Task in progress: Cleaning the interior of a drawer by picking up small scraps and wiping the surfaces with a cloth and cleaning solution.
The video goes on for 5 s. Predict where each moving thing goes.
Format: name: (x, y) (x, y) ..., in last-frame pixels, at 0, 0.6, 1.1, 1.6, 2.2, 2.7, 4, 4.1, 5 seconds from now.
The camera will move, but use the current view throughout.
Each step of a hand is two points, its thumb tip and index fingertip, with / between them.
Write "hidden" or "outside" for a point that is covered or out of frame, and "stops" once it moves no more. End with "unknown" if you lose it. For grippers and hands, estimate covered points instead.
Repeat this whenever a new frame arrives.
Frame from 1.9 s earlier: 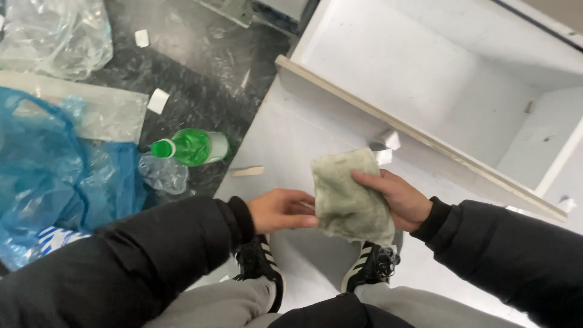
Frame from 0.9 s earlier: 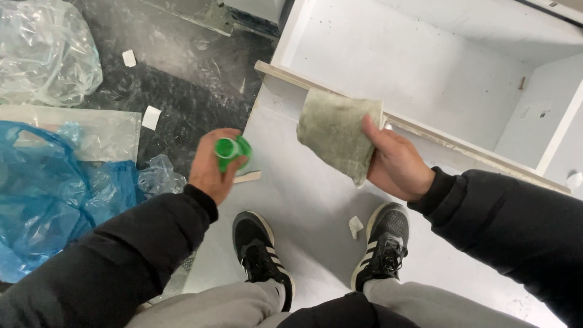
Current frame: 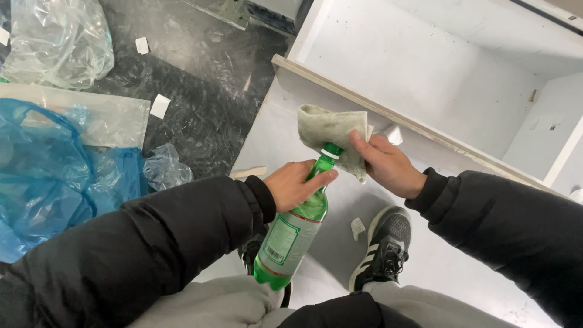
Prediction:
pale green cleaning cloth: (334, 133) (339, 137) (464, 57) (457, 60) (387, 134) (414, 144) (347, 113) (300, 87) (401, 135)
green plastic bottle: (295, 221) (280, 158) (199, 103) (183, 91) stops
left hand: (336, 174)/(318, 185) (290, 151)/(282, 140) (185, 93)/(183, 83) (230, 162)/(218, 164) (297, 83)/(282, 28) (294, 76)/(291, 28) (291, 85)/(288, 42) (283, 80)/(285, 40) (293, 85)/(290, 46)
right hand: (363, 138)/(349, 160) (380, 103)/(332, 109) (552, 20)/(478, 0) (532, 29)/(471, 9) (416, 157)/(383, 130) (433, 167)/(411, 141) (366, 142)/(343, 113) (323, 124)/(300, 95) (409, 163)/(393, 137)

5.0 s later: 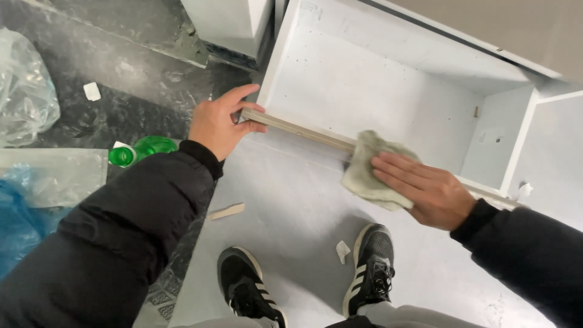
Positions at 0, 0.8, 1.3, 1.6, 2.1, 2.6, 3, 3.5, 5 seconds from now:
pale green cleaning cloth: (375, 169) (310, 147) (377, 168) (274, 134) (269, 133) (359, 164) (364, 166) (292, 138) (416, 184)
left hand: (265, 127)/(258, 91) (268, 124)/(263, 91) (266, 123)/(262, 88) (262, 122)/(257, 84) (258, 116)/(260, 83) (265, 125)/(259, 79) (264, 130)/(257, 82) (264, 130)/(254, 80) (262, 125)/(257, 81)
right hand: (386, 196)/(368, 172) (341, 161)/(311, 142) (397, 182)/(371, 166) (310, 154)/(279, 138) (305, 149)/(278, 131) (378, 177)/(353, 162) (386, 189)/(362, 167) (314, 156)/(293, 133) (424, 206)/(411, 178)

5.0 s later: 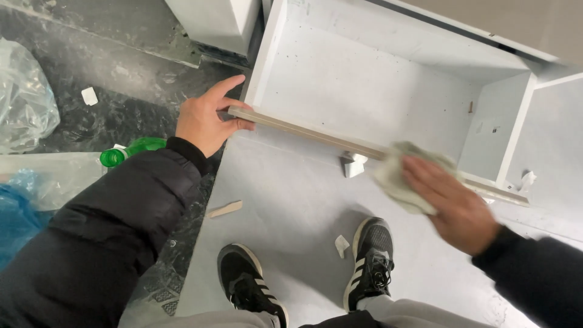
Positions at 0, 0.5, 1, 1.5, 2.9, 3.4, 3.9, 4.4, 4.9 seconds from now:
pale green cleaning cloth: (408, 177) (243, 127) (243, 126) (244, 128) (278, 137) (268, 133) (261, 128) (237, 121) (231, 116)
left hand: (252, 122)/(244, 78) (243, 124)/(237, 76) (242, 118)/(239, 80) (231, 118)/(228, 75) (234, 124)/(228, 76) (235, 120)/(228, 78) (231, 119)/(228, 78) (229, 119)/(223, 70) (227, 116)/(221, 70)
right hand: (417, 199)/(402, 171) (264, 143)/(241, 121) (262, 145)/(235, 124) (262, 147)/(237, 128) (303, 151)/(273, 131) (290, 151)/(268, 124) (295, 138)/(261, 116) (264, 137)/(237, 112) (256, 133)/(230, 109)

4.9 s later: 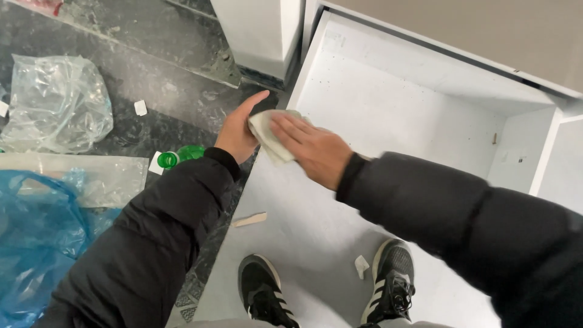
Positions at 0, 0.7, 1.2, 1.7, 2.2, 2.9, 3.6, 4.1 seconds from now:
pale green cleaning cloth: (273, 133) (318, 153) (280, 136) (266, 137) (270, 138) (265, 136) (286, 142) (277, 134)
right hand: (293, 150)/(273, 127) (341, 167)/(318, 144) (308, 152)/(280, 130) (285, 144)/(262, 124) (295, 148)/(269, 128) (279, 144)/(258, 122) (298, 160)/(286, 133) (301, 146)/(284, 122)

